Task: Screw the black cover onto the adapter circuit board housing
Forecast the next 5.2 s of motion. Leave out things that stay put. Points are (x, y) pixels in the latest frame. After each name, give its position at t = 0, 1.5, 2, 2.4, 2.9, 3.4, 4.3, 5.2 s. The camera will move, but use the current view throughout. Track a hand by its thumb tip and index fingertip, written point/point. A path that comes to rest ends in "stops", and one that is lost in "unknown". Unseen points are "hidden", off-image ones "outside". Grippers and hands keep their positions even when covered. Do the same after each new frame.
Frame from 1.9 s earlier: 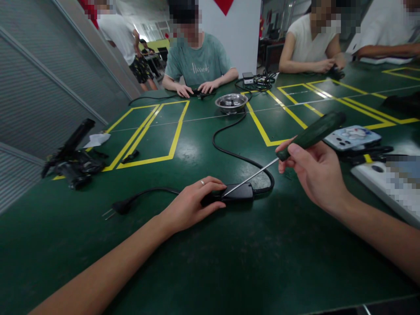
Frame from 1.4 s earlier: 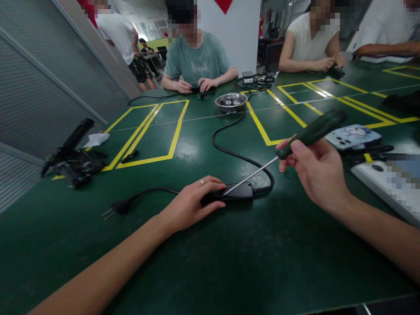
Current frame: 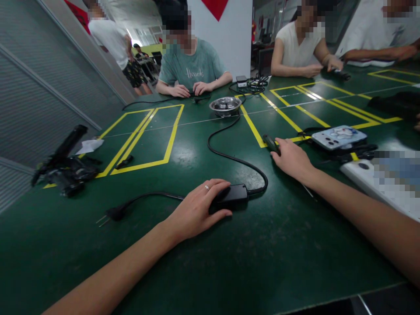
green-handled screwdriver: (283, 156) (275, 147) (283, 154) stops
black adapter cover: (231, 192) (141, 168) (221, 203) (261, 154) (272, 143) (260, 137) (257, 153) (257, 153)
adapter circuit board with power cord: (249, 193) (160, 172) (145, 175) (145, 176) (149, 172) (134, 163) (140, 160) (214, 185)
black adapter bottom housing: (234, 203) (147, 178) (147, 180) (151, 181) (159, 179) (157, 179) (186, 176) (238, 197)
left hand: (230, 212)/(231, 184) (151, 175)/(153, 163) (223, 224)/(225, 193) (149, 178)/(138, 172) (154, 176)/(151, 168) (145, 169)/(134, 162) (152, 164)/(139, 160) (216, 196)/(211, 182)
right hand: (272, 151)/(274, 143) (271, 150)/(276, 138) (231, 213)/(225, 190) (268, 145)/(262, 148) (278, 132)/(272, 136) (261, 139)/(254, 137) (193, 178)/(190, 178) (250, 195)/(240, 174)

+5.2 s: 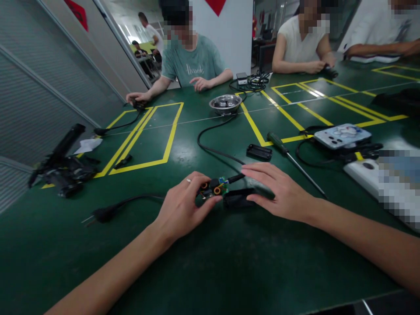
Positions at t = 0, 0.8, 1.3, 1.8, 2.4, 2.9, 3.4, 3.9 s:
black adapter cover: (259, 152) (259, 152) (259, 152) (259, 152) (259, 152) (261, 154) (264, 158) (280, 144)
adapter circuit board with power cord: (214, 187) (232, 197) (232, 198) (230, 199) (228, 202) stops
black adapter bottom housing: (239, 199) (235, 205) (235, 206) (232, 207) (230, 209) stops
left hand: (216, 197)/(211, 183) (221, 211)/(230, 193) (220, 210)/(229, 195) (203, 204)/(211, 200) (207, 207)/(212, 203) (205, 210)/(206, 209) stops
right hand: (252, 197)/(241, 175) (255, 195)/(244, 191) (255, 197)/(247, 195) (255, 199)/(247, 196) (263, 178)/(258, 170) (264, 169)/(263, 159) (269, 165)/(267, 158) (281, 149)/(290, 133)

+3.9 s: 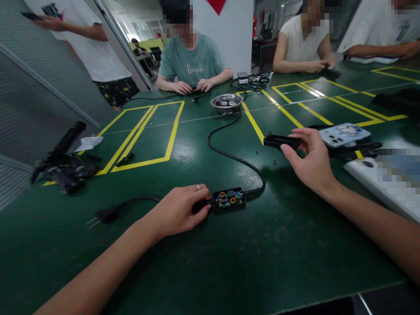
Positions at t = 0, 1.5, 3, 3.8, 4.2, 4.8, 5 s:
green-handled screwdriver: (288, 151) (288, 151) (288, 151) (283, 147) (286, 148) (311, 135) (317, 132)
black adapter cover: (282, 142) (236, 185) (230, 191) (243, 193) (241, 192) (240, 187) (240, 187)
adapter circuit board with power cord: (229, 199) (228, 196) (214, 197) (250, 193) stops
black adapter bottom housing: (230, 207) (229, 203) (230, 200) (242, 203) (240, 201) hidden hidden
left hand: (208, 207)/(209, 206) (211, 203)/(216, 199) (211, 202)/(213, 200) (255, 211)/(252, 178) (248, 207)/(245, 176) (246, 210)/(250, 199) (245, 208)/(249, 198)
right hand: (283, 147)/(292, 131) (249, 198)/(234, 177) (247, 198)/(229, 191) (284, 150)/(291, 146) (285, 151)/(288, 153) (312, 131)/(307, 132) (316, 124)/(312, 129)

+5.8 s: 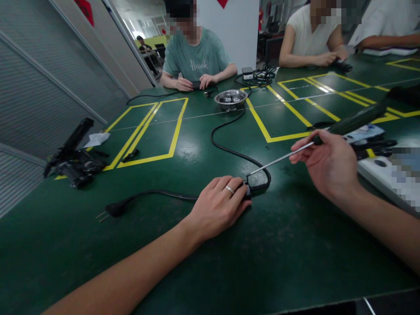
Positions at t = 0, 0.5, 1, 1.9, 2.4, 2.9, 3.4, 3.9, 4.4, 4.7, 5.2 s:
green-handled screwdriver: (316, 142) (316, 145) (314, 145) (314, 144) (312, 141) (310, 139) (312, 141) (330, 126) (323, 125) (324, 130) (287, 157)
black adapter cover: (246, 187) (246, 188) (247, 188) (245, 188) (245, 189) (245, 188) (245, 188) (244, 187) (236, 188) stops
left hand: (249, 202)/(247, 189) (248, 202)/(246, 190) (249, 201)/(249, 183) (249, 201)/(246, 189) (249, 201)/(246, 190) (249, 201)/(247, 188) (249, 201)/(246, 188) (248, 201)/(247, 187) (231, 204)/(229, 185) (222, 205)/(223, 190) (218, 190)/(225, 190)
right hand: (320, 130)/(312, 137) (319, 134)/(313, 142) (316, 135)/(309, 143) (314, 134)/(304, 142) (314, 134)/(304, 133) (317, 132)/(304, 131) (319, 130)/(306, 133) (343, 111)/(329, 122) (332, 116)/(325, 120) (336, 118)/(322, 126) (292, 147)/(283, 153)

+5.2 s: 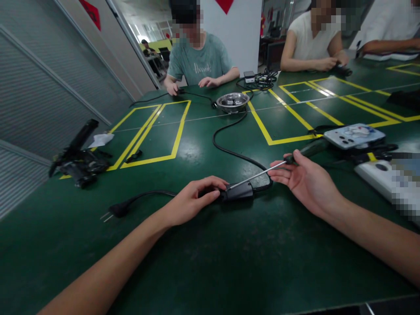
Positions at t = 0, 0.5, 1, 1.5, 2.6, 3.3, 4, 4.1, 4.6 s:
right hand: (293, 150)/(285, 156) (288, 153)/(280, 159) (288, 154)/(280, 158) (293, 151)/(284, 156) (296, 150)/(288, 155) (293, 160)/(286, 158) (295, 155)/(287, 152) (295, 156)/(286, 150) (293, 158)/(286, 149)

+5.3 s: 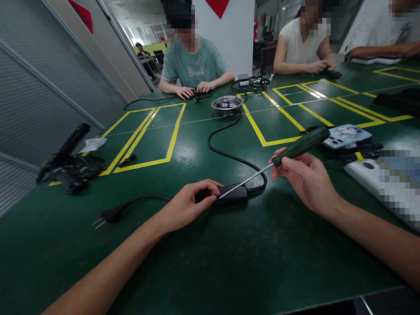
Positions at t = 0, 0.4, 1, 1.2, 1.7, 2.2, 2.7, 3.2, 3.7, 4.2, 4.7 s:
green-handled screwdriver: (277, 161) (278, 162) (276, 162) (289, 148) (290, 150) (286, 151) (289, 158) (289, 158) (289, 158) hidden hidden
black adapter cover: (232, 192) (232, 191) (232, 192) (232, 192) (233, 192) (192, 178) (176, 175) (158, 172) (215, 186) (260, 145) (274, 140)
adapter circuit board with power cord: (249, 192) (250, 191) (250, 191) (250, 191) (251, 192) (206, 180) (185, 180) (160, 180) (128, 181) (138, 179) (143, 177)
black adapter bottom housing: (232, 201) (233, 201) (234, 201) (234, 202) (235, 203) (194, 188) (176, 187) (155, 187) (129, 186) (145, 183) (155, 180)
left hand: (217, 197)/(220, 198) (216, 197)/(220, 197) (218, 197)/(219, 198) (221, 201)/(219, 199) (236, 216)/(235, 190) (189, 190)/(194, 172) unknown
right hand: (283, 159)/(278, 155) (282, 159)/(279, 154) (280, 158)/(277, 160) (292, 141)/(287, 143) (282, 148)/(286, 146) (279, 151)/(283, 144) unknown

